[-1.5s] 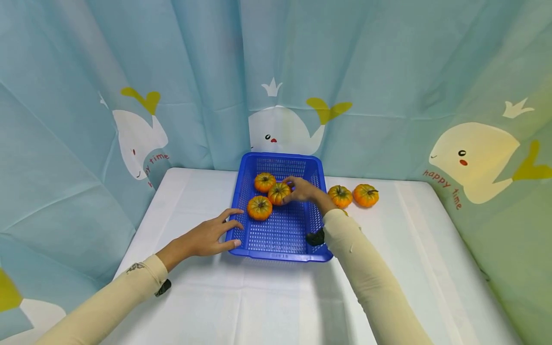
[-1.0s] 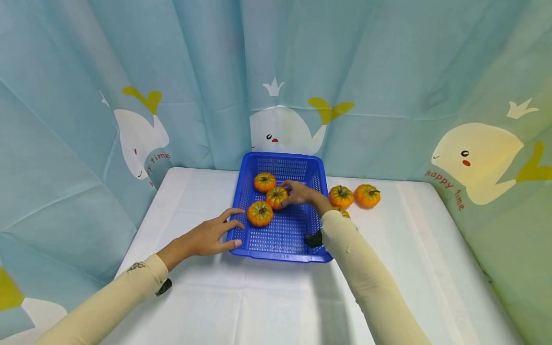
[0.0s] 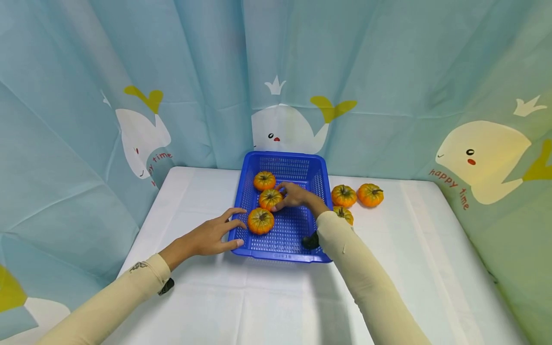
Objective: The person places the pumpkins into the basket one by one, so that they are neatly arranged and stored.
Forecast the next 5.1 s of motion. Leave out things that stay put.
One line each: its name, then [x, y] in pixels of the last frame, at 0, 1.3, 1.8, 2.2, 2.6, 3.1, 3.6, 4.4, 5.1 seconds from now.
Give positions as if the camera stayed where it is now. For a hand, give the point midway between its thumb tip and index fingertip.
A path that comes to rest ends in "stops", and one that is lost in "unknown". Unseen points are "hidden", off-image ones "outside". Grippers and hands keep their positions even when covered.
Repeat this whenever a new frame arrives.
right hand: [284, 200] [277, 201] [279, 197] [286, 184] [299, 177] [331, 179] [353, 195] [355, 216] [353, 218]

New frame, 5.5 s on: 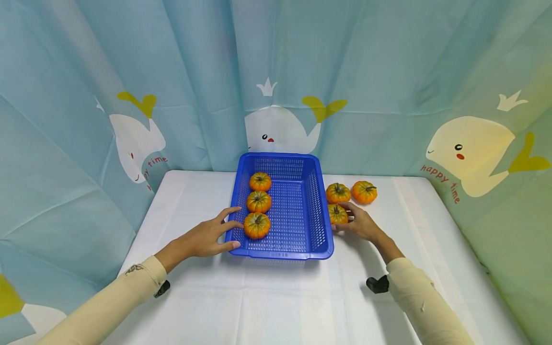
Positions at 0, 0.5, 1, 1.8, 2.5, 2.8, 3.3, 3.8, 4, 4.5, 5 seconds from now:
small orange pumpkin: [337, 216] [339, 214] [342, 212] [346, 204] [341, 193] [335, 189] [324, 182] [314, 177] [308, 176] [301, 173] [292, 175]
right hand: [348, 215] [350, 213] [355, 211] [359, 203] [354, 192] [347, 188] [335, 181] [324, 176] [319, 174] [310, 171] [303, 173]

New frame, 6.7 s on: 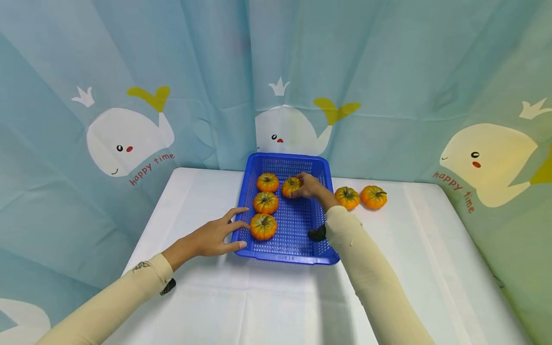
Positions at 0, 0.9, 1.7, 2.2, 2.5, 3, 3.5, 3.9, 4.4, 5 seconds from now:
right hand: [305, 186] [305, 186] [306, 184] [307, 175] [316, 172] [346, 179] [375, 185] [386, 193] [387, 196] [389, 198]

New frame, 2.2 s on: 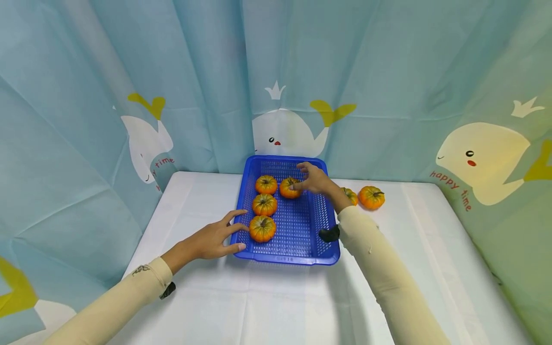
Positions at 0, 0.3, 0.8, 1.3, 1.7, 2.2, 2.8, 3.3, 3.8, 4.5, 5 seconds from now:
small orange pumpkin: [371, 197] [371, 197] [371, 197] [371, 197] [371, 197] [372, 197] [372, 198] [374, 196] [373, 190] [361, 186] [350, 192]
right hand: [305, 176] [313, 173] [343, 179] [372, 185] [383, 193] [385, 196] [386, 197] [387, 196] [384, 188] [372, 184] [361, 189]

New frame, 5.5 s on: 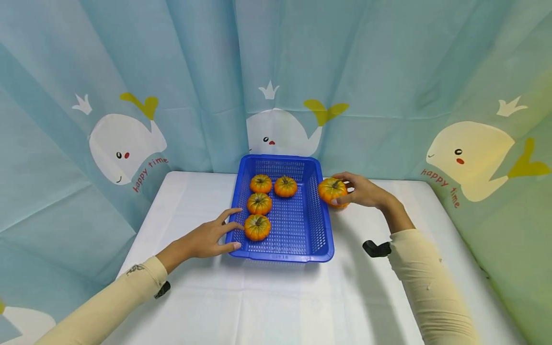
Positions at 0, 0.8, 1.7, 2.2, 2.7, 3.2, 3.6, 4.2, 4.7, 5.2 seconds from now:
small orange pumpkin: [333, 191] [312, 188] [298, 193] [289, 197] [285, 201] [285, 205] stops
right hand: [344, 190] [323, 187] [307, 192] [298, 196] [295, 200] [296, 203] stops

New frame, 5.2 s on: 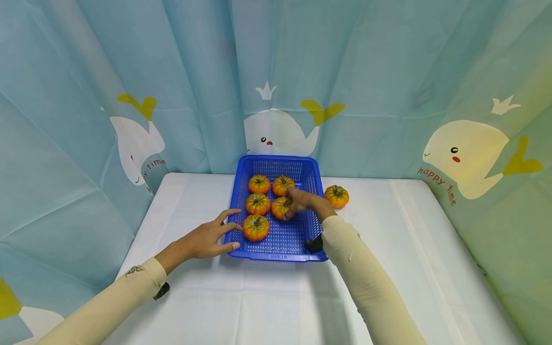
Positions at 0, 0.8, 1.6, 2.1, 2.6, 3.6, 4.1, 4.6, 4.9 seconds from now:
right hand: [295, 207] [296, 204] [302, 184] [326, 177] [347, 185] [346, 195] stops

